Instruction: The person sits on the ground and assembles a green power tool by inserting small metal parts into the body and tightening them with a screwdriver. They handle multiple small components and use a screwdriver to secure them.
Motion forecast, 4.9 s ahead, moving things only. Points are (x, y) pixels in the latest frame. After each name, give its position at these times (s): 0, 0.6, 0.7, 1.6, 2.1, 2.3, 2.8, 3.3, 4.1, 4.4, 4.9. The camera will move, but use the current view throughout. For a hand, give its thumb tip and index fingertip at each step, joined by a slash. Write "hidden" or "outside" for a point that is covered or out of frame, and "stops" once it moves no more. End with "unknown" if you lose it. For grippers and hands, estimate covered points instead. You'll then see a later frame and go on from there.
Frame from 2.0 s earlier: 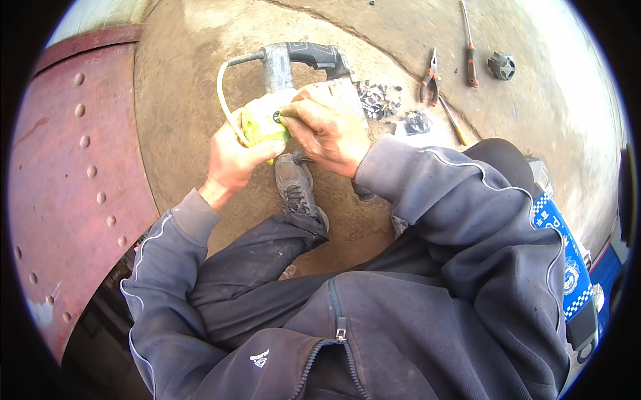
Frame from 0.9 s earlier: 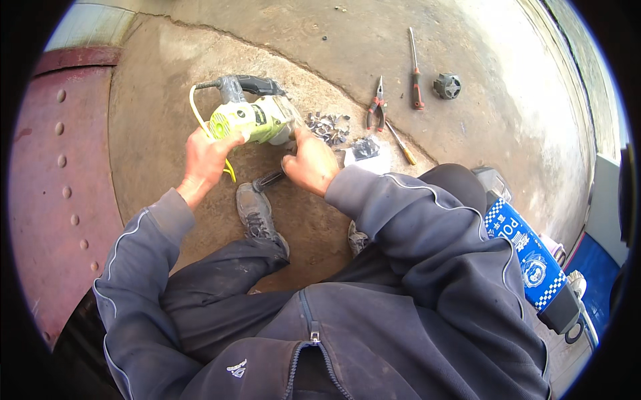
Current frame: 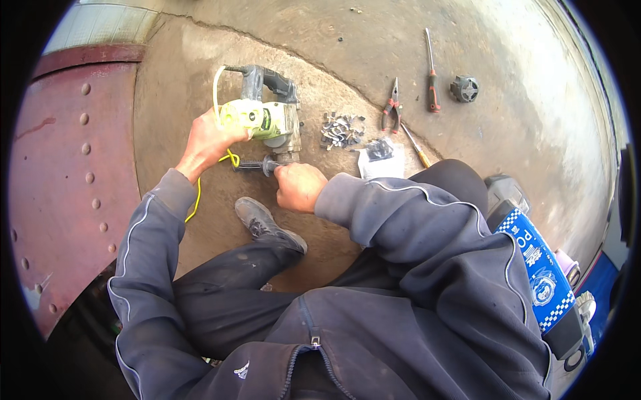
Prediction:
green rotary hammer drill: (270, 120) (267, 117) (269, 121) (255, 111) (256, 115) (262, 118) (266, 122) (263, 121) (263, 121) (263, 121) (257, 123)
left hand: (246, 132)/(240, 115) (241, 127)/(236, 109) (251, 133)/(240, 113) (216, 106)/(223, 92) (223, 116)/(229, 98) (241, 125)/(242, 103) (251, 135)/(243, 107) (224, 70)/(234, 84) (241, 61)/(239, 53) (200, 90)/(210, 65) (246, 140)/(249, 103)
right hand: (283, 194)/(287, 187) (292, 212)/(293, 204) (293, 212)/(296, 204) (304, 144)/(307, 136) (314, 133)/(316, 130) (308, 125)/(308, 116) (314, 122)/(318, 117) (331, 121)/(333, 120) (307, 129)/(312, 125) (285, 120)/(286, 115) (270, 118)/(267, 110)

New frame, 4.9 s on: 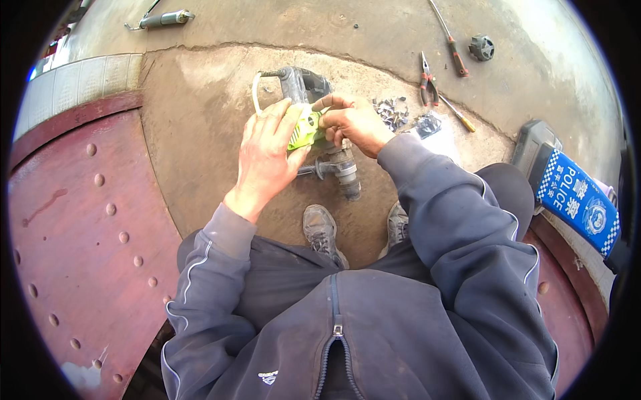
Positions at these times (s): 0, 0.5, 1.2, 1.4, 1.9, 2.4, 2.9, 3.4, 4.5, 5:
green rotary hammer drill: (309, 128) (307, 130) (309, 128) (312, 127) (342, 132) stops
carbon brush with spring: (317, 112) (312, 122) (322, 111) (326, 104) (313, 108) (317, 110) hidden hidden (494, 167) (503, 179)
small metal spring part: hidden hidden hidden hidden hidden hidden (383, 120) (458, 104) hidden hidden
left hand: (304, 148)/(300, 108) (304, 147)/(301, 105) (305, 146)/(301, 105) (308, 141)/(302, 103) (305, 125)/(300, 100) (296, 116)/(295, 105) (363, 112)/(367, 102) (439, 98)/(440, 88) (487, 165)/(509, 140) (490, 179)/(534, 151)
right hand: (323, 119)/(314, 113) (316, 124)/(312, 120) (323, 112)/(319, 111) (334, 101)/(329, 99) (323, 114)/(322, 104) (328, 106)/(321, 104) (454, 151)/(452, 146) (446, 154)/(444, 152) (491, 174)/(492, 163) (491, 184)/(504, 180)

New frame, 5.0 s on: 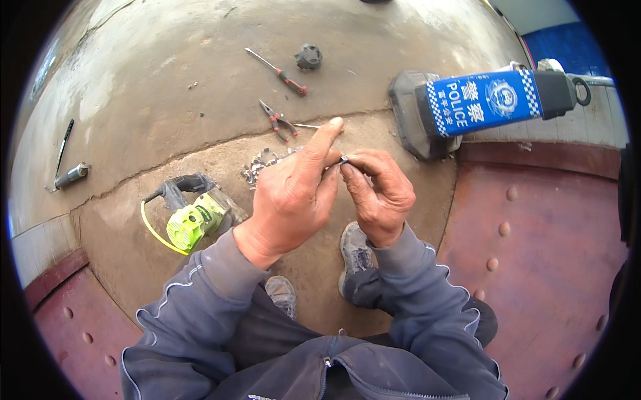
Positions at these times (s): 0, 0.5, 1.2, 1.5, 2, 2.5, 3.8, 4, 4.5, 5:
carbon brush with spring: (344, 159) (334, 166) (359, 154) (359, 156) (358, 157) (359, 155) (358, 156) (357, 156) (362, 151) (360, 156)
small metal spring part: hidden (315, 194) hidden hidden hidden hidden (266, 162) (266, 162) (271, 168) (273, 170)
left hand: (332, 168)/(337, 114) (322, 182)/(333, 131) (252, 167)/(240, 133) (256, 166)/(245, 130) (256, 161)/(248, 127) (271, 157)/(264, 123) (277, 155)/(270, 121) (276, 157)/(271, 122) (284, 162)/(279, 129) (287, 165)/(282, 132)
right hand: (345, 170)/(350, 158) (339, 171)/(345, 163) (358, 155)/(361, 156) (358, 157)/(361, 157) (357, 157)/(360, 157) (358, 157)/(361, 157) (360, 158)/(363, 158) (359, 160)/(362, 159) (359, 155)/(360, 155) (360, 158)/(365, 156)

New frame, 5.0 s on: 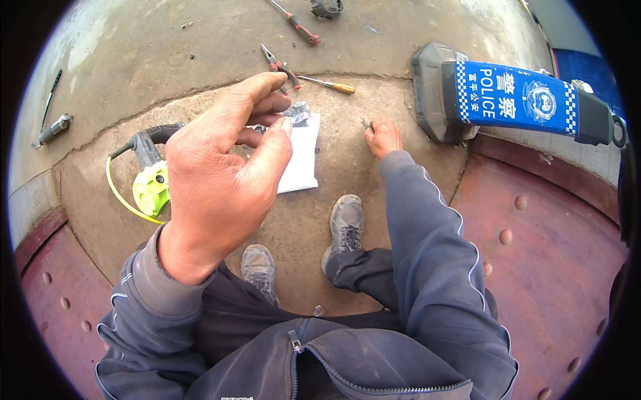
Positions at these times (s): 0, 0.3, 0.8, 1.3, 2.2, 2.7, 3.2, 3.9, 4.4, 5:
carbon brush with spring: (368, 124) (369, 127) (384, 135) (355, 136) (324, 148) (313, 138) (336, 125) (312, 116) (367, 126) (367, 125)
small metal spring part: (257, 128) (259, 127) (267, 137) (274, 148) hidden hidden hidden hidden hidden (232, 170)
left hand: (278, 123)/(278, 76) (282, 121)/(280, 74) (298, 127)/(298, 87) (328, 150)/(336, 126) (309, 146)/(318, 130) (299, 129)/(303, 110) (323, 124)/(331, 109) (294, 127)/(301, 103) (209, 142)/(223, 99) (204, 144)/(217, 99)
right hand: (368, 127)/(373, 126) (370, 132)/(374, 129) (377, 141)/(377, 142) (374, 128)/(349, 126) (342, 143)/(327, 137) (321, 142)/(311, 127) (348, 123)/(337, 116) (327, 115)/(316, 108) (368, 131)/(372, 133) (363, 123)/(366, 126)

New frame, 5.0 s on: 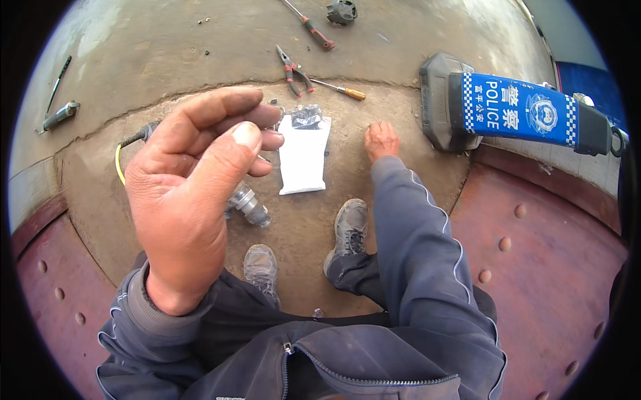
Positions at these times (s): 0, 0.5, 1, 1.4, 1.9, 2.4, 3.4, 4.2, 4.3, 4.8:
carbon brush with spring: (373, 131) (372, 131) (375, 128) (376, 124) (377, 130) (374, 127) (267, 126) (117, 208) (142, 212) (200, 204)
left hand: (240, 130)/(251, 89) (237, 127)/(249, 89) (257, 118)/(268, 87) (271, 123)/(279, 94) (288, 126)/(295, 99) (295, 127)/(304, 101) (224, 162)/(227, 95) (109, 222)/(108, 208) (129, 224)/(131, 211) (186, 208)/(189, 195)
right hand: (369, 129)/(372, 132) (374, 138)/(376, 138) (376, 131)/(377, 130) (374, 129)/(375, 127) (377, 131)/(380, 132) (375, 130)/(377, 131) (272, 102)/(261, 119) (125, 207)/(126, 204) (144, 211)/(147, 208) (206, 199)/(207, 199)

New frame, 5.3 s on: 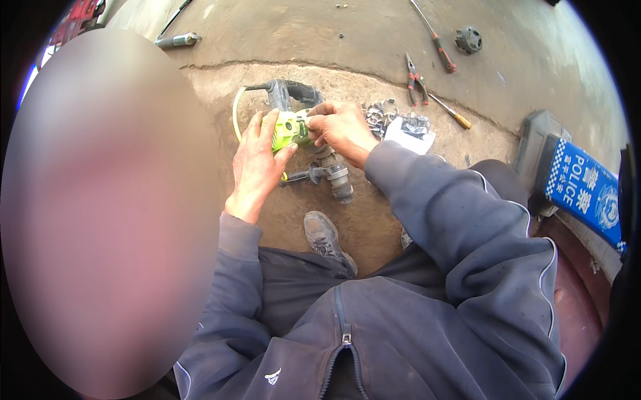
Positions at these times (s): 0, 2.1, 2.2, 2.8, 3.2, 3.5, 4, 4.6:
green rotary hammer drill: (301, 132) (281, 121) (280, 119) (291, 157) (311, 167) (314, 162) (315, 177) (314, 183)
carbon brush with spring: (306, 121) (369, 73) (366, 72) (343, 73) (339, 94) (329, 122) (306, 147) (308, 149)
left hand: (292, 147)/(275, 111) (257, 102)/(254, 107) (258, 103)/(254, 107) (281, 136)/(276, 127) (316, 154)/(312, 143) (316, 147)/(314, 139) (317, 162)/(306, 145) (316, 164)/(304, 145)
right hand: (309, 121)/(307, 120) (376, 75)/(375, 72) (375, 76)/(374, 72) (353, 76)/(352, 74) (348, 97)/(347, 93) (334, 123)/(336, 120) (309, 148)/(311, 144) (312, 153)/(311, 146)

